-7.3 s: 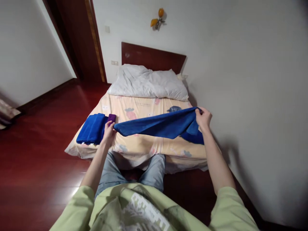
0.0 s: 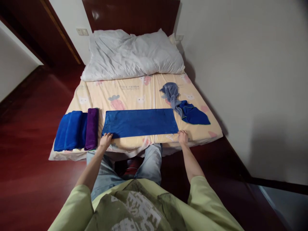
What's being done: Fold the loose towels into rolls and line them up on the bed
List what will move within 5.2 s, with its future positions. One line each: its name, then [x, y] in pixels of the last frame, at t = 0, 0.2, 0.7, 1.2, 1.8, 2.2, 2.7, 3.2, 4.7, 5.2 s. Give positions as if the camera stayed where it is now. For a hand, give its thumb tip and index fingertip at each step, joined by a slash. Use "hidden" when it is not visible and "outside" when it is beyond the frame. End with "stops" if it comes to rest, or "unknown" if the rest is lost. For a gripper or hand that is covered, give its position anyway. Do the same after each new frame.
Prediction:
left hand: [110, 138]/[113, 136] [110, 139]/[112, 138] [124, 127]/[121, 122] [124, 129]/[122, 123] [124, 128]/[121, 122] [131, 139]/[129, 132] [129, 155]/[129, 147] [130, 168]/[132, 168] [143, 111]/[142, 111] [143, 106]/[143, 105]
right hand: [180, 134]/[177, 133] [180, 135]/[177, 134] [148, 122]/[149, 117] [163, 112]/[167, 110] [140, 127]/[142, 122] [137, 136]/[140, 129] [138, 147]/[139, 139] [142, 142]/[143, 137] stops

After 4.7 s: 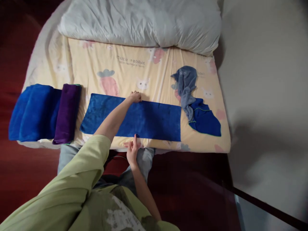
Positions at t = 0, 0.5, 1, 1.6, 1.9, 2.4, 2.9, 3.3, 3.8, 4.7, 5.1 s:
blue towel: [135, 119] [136, 118] [140, 116] [150, 25] [140, 53] [117, 143] [114, 140] [115, 59] [122, 119] [122, 123] [122, 127]
left hand: [141, 101]/[140, 100] [142, 95]/[142, 94] [130, 59]/[124, 59] unknown
right hand: [130, 142]/[135, 134] [132, 145]/[134, 137] [171, 140]/[172, 128] unknown

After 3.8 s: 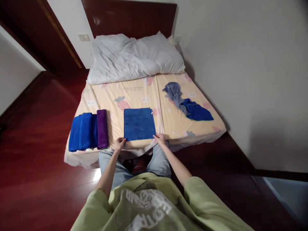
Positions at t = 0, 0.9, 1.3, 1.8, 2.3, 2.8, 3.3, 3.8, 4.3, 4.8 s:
blue towel: [139, 124] [140, 126] [140, 130] [140, 131] [140, 130] [141, 130] [141, 129] [139, 122] stops
left hand: [126, 138]/[125, 139] [124, 142]/[124, 142] [124, 142]/[123, 142] [126, 116]/[127, 116] [126, 116]/[126, 117] [126, 116]/[126, 116] [129, 115]/[127, 114] [138, 112]/[136, 108] [135, 114]/[132, 109] [129, 143]/[130, 137]
right hand: [152, 134]/[155, 135] [155, 139]/[156, 140] [158, 135]/[157, 134] [151, 116]/[148, 115] [150, 114]/[151, 115] [150, 112]/[151, 113] [150, 113]/[151, 113] [139, 113]/[139, 108] [146, 111]/[148, 106] [151, 136]/[149, 130]

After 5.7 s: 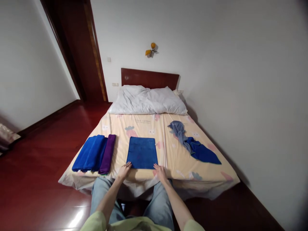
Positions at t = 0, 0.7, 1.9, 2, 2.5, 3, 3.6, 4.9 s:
left hand: [128, 170]/[134, 167] [123, 177]/[130, 173] [126, 165]/[125, 166] [126, 166]/[125, 166] [125, 165]/[125, 166] [124, 165]/[124, 167] [126, 166]/[125, 168] [127, 172]/[131, 169]
right hand: [155, 170]/[150, 168] [158, 178]/[153, 175] [157, 167]/[157, 169] [157, 166]/[157, 169] [157, 166]/[157, 169] [157, 166]/[157, 169] [156, 169]/[157, 169] [156, 175]/[153, 170]

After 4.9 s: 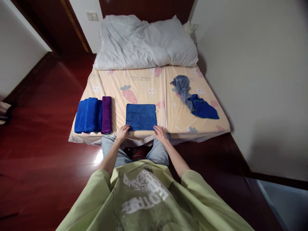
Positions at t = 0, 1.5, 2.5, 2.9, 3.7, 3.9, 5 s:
blue towel: [141, 117] [141, 120] [141, 120] [141, 120] [141, 120] [141, 120] [141, 125]
left hand: [128, 131]/[131, 128] [124, 136]/[129, 131] [126, 127]/[125, 126] [126, 127]/[125, 127] [126, 127]/[126, 127] [126, 128]/[128, 126] [125, 135]/[130, 133]

